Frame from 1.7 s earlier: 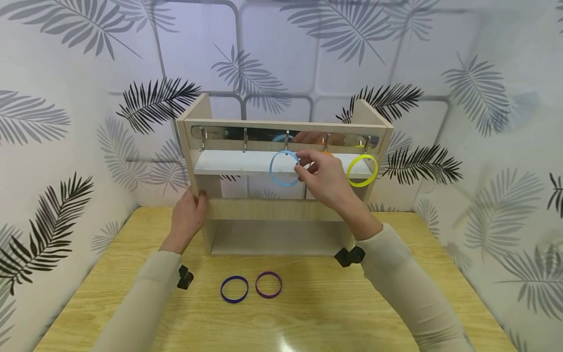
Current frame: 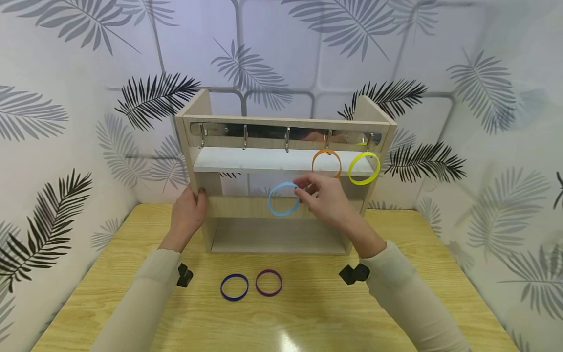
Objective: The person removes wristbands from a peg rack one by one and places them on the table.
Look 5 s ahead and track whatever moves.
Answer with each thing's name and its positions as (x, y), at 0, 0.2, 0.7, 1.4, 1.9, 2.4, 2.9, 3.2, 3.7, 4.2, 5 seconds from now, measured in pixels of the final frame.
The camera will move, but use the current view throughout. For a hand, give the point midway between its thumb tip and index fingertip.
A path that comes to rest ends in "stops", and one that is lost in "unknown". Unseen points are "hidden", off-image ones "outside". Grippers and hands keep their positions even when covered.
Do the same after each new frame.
light blue wristband: (283, 199) (284, 204) (281, 212) (278, 226) (278, 232) (277, 235) (277, 240) (277, 242) (282, 240) (293, 253) (297, 277)
right hand: (295, 187) (293, 191) (290, 200) (287, 212) (285, 218) (284, 221) (285, 225) (284, 227) (289, 225) (299, 237) (303, 258)

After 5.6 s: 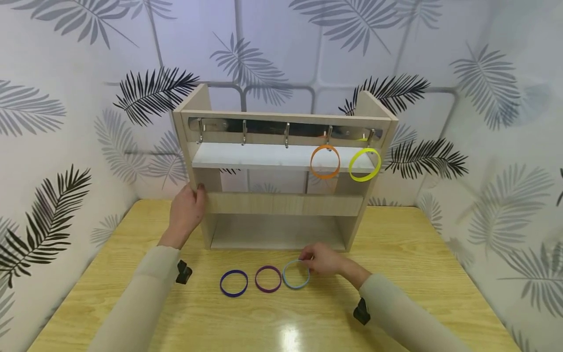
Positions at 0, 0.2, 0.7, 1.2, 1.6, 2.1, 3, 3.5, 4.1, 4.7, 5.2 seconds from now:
right hand: (301, 256) (301, 256) (301, 256) (303, 253) (305, 243) (311, 230) (336, 181) (339, 161) (331, 153) stops

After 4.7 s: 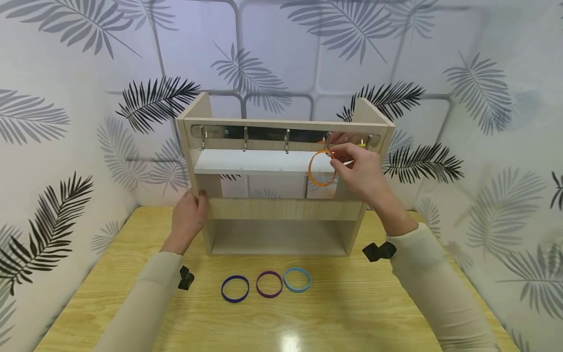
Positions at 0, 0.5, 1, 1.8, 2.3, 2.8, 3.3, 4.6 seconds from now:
orange wristband: (322, 168) (321, 170) (322, 177) (316, 188) (311, 198) (309, 203) (302, 214) (309, 251)
right hand: (328, 158) (330, 160) (330, 166) (323, 178) (317, 187) (314, 192) (307, 202) (310, 237)

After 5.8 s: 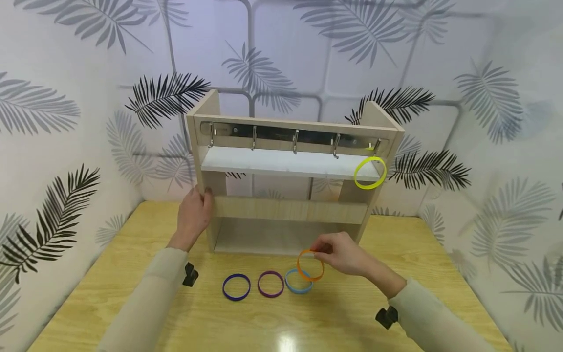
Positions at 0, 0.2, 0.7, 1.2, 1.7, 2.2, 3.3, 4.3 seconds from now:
orange wristband: (311, 265) (311, 266) (314, 277) (327, 290) (318, 286) (315, 285) (316, 274) (327, 278)
right hand: (312, 249) (312, 250) (314, 258) (321, 267) (316, 265) (316, 264) (319, 258) (329, 261)

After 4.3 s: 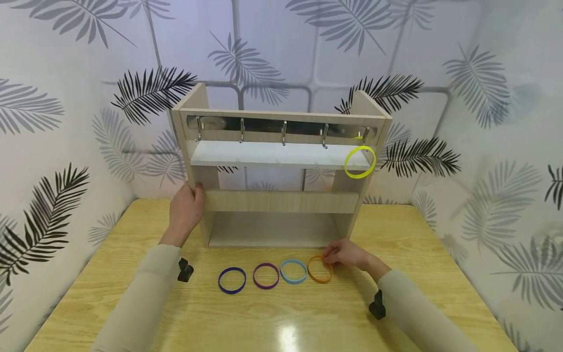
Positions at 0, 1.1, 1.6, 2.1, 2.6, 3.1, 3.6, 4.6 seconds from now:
yellow wristband: (360, 162) (360, 162) (360, 162) (360, 162) (360, 163) (359, 165) (353, 189) (347, 222)
right hand: (322, 252) (342, 218) (367, 187) (368, 164) (363, 163) (363, 164) (357, 185) (349, 214)

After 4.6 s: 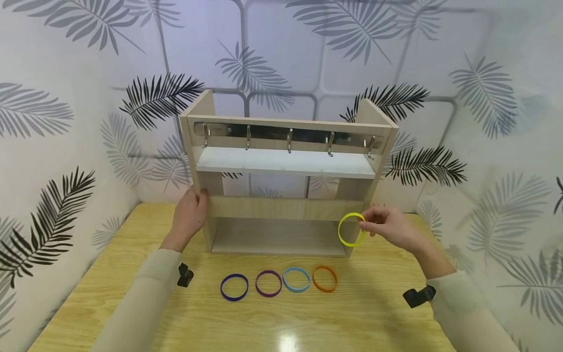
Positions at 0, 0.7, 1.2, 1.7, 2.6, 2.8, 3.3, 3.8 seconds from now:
yellow wristband: (352, 230) (346, 239) (327, 264) (324, 264) (349, 269) (353, 269) (355, 273) (354, 273)
right hand: (354, 221) (348, 229) (328, 250) (326, 250) (348, 256) (353, 257) stops

